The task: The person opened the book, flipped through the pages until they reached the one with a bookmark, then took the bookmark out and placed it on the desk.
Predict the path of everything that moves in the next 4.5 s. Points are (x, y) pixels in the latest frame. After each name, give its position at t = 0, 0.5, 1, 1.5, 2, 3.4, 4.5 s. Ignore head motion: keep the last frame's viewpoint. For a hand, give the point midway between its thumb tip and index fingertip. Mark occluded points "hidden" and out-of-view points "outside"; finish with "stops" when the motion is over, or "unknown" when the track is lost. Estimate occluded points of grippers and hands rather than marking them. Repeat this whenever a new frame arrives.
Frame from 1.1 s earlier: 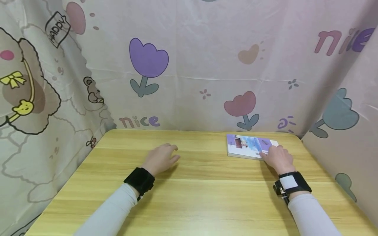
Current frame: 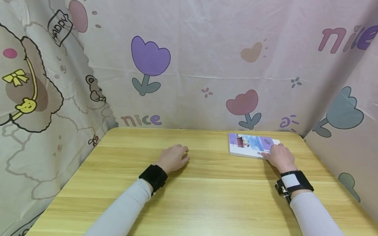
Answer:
purple and white paperback book: (254, 146) (251, 146) (239, 149) (228, 154) (215, 159) (204, 175) (211, 172)
left hand: (184, 157) (185, 158) (185, 158) (185, 158) (187, 160) (190, 190) (199, 192)
right hand: (266, 157) (264, 156) (253, 154) (242, 155) (230, 157) (212, 163) (218, 160)

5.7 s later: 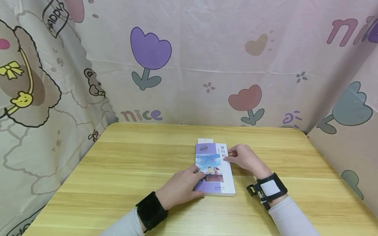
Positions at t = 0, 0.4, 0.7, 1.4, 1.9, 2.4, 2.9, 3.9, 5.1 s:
purple and white paperback book: (213, 168) (213, 168) (214, 168) (214, 166) (213, 168) (212, 173) (208, 174) (197, 168) (198, 167)
left hand: (202, 189) (202, 189) (203, 187) (201, 172) (198, 160) (193, 152) (187, 147) (176, 163) (177, 169)
right hand: (223, 158) (223, 157) (224, 154) (222, 149) (210, 153) (199, 157) (192, 164) (186, 177) (199, 171)

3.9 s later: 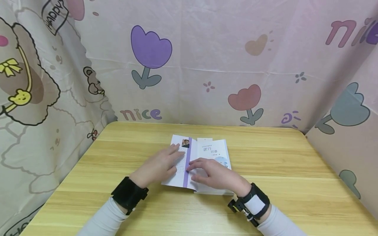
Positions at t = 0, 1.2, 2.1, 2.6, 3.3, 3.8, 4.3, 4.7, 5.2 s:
right hand: (186, 176) (199, 170) (222, 162) (224, 162) (224, 162) (225, 159) (225, 159) (223, 155) (224, 156)

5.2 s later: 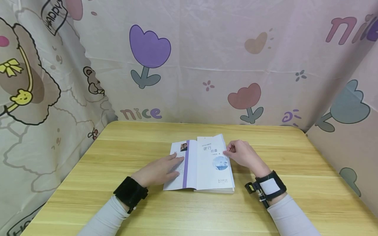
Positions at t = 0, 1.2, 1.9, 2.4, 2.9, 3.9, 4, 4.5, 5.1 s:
left hand: (176, 167) (175, 170) (173, 170) (172, 169) (170, 169) (169, 164) (169, 164) (167, 164) (168, 160)
right hand: (223, 155) (217, 149) (200, 158) (195, 163) (192, 167) (188, 175) (188, 175) stops

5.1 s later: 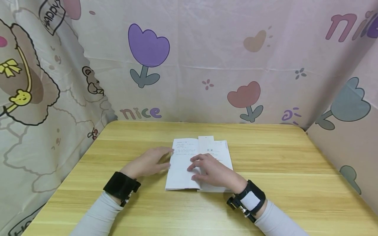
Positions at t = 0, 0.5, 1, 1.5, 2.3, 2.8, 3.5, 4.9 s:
left hand: (167, 159) (176, 164) (179, 168) (178, 168) unknown
right hand: (187, 177) (187, 177) (187, 177) (188, 175) (195, 167) (205, 159) (217, 156) (228, 163)

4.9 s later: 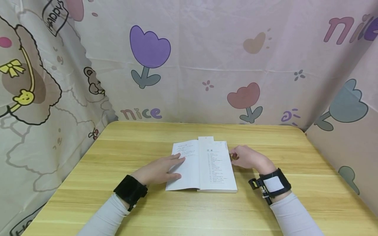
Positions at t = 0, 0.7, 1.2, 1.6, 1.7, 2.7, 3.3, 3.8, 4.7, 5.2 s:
right hand: (227, 163) (226, 156) (225, 154) (224, 154) (224, 153) (226, 151) (221, 151) (209, 160) (197, 168) (194, 169)

